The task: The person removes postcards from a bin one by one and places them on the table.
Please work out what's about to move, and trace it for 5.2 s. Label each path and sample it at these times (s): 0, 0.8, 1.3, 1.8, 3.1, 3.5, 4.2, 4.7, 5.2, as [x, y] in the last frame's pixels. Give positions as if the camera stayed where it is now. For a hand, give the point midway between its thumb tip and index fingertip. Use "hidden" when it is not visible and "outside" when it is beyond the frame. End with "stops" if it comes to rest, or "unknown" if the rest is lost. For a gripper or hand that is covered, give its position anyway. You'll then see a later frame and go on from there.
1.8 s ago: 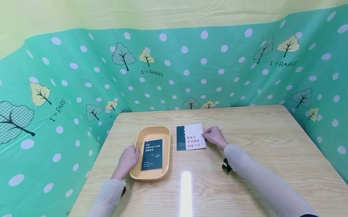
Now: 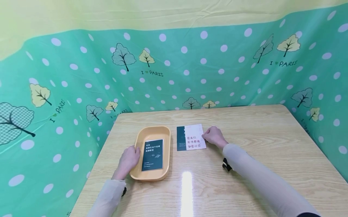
right hand: [202, 138] [203, 138] [203, 138] [202, 138] [203, 134] [196, 130] [175, 131] [163, 136] [154, 143]

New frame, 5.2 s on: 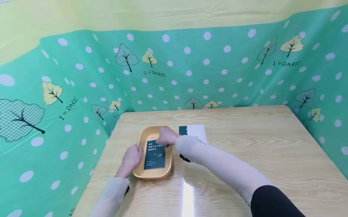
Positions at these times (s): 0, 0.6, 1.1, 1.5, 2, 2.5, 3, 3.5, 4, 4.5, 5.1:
dark green postcard with white text: [155, 154] [155, 154] [155, 154] [155, 154] [155, 155] [153, 152] [153, 151] [155, 150] [156, 149] [156, 149] [159, 145]
right hand: [157, 142] [158, 142] [153, 151] [154, 149] [155, 149] [159, 140] [156, 150] [159, 148] [160, 147] [160, 147] [163, 142]

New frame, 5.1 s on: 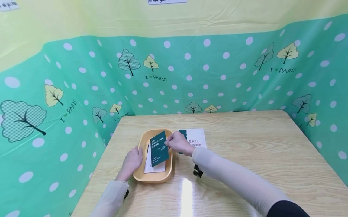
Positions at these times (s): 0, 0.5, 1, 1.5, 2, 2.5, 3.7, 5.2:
dark green postcard with white text: [159, 148] [162, 146] [166, 143] [170, 142] [175, 140] [180, 138] [196, 137] [206, 139]
right hand: [163, 146] [166, 143] [171, 140] [175, 139] [181, 136] [186, 136] [202, 135] [213, 137]

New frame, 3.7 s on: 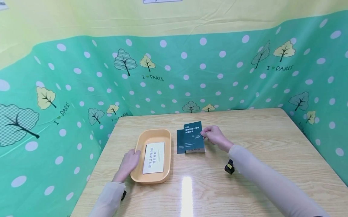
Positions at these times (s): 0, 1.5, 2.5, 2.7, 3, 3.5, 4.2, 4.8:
dark green postcard with white text: [194, 136] [204, 139] stops
right hand: [200, 134] [211, 136] stops

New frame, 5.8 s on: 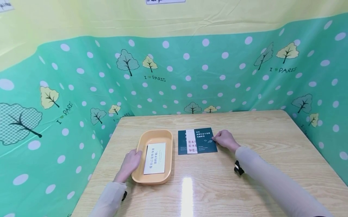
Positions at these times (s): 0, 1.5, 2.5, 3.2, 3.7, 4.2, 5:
right hand: [213, 141] [213, 141] [212, 136] [191, 128] [173, 128] [163, 133] [151, 140]

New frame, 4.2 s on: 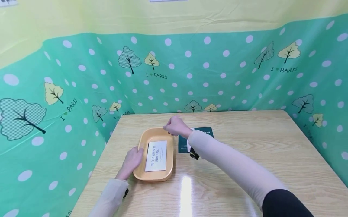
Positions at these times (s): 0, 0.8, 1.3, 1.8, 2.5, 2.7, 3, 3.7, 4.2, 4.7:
right hand: [164, 130] [153, 137] [149, 138] [157, 141] [156, 146] [156, 147] [156, 147] [160, 144] [160, 150] [160, 150]

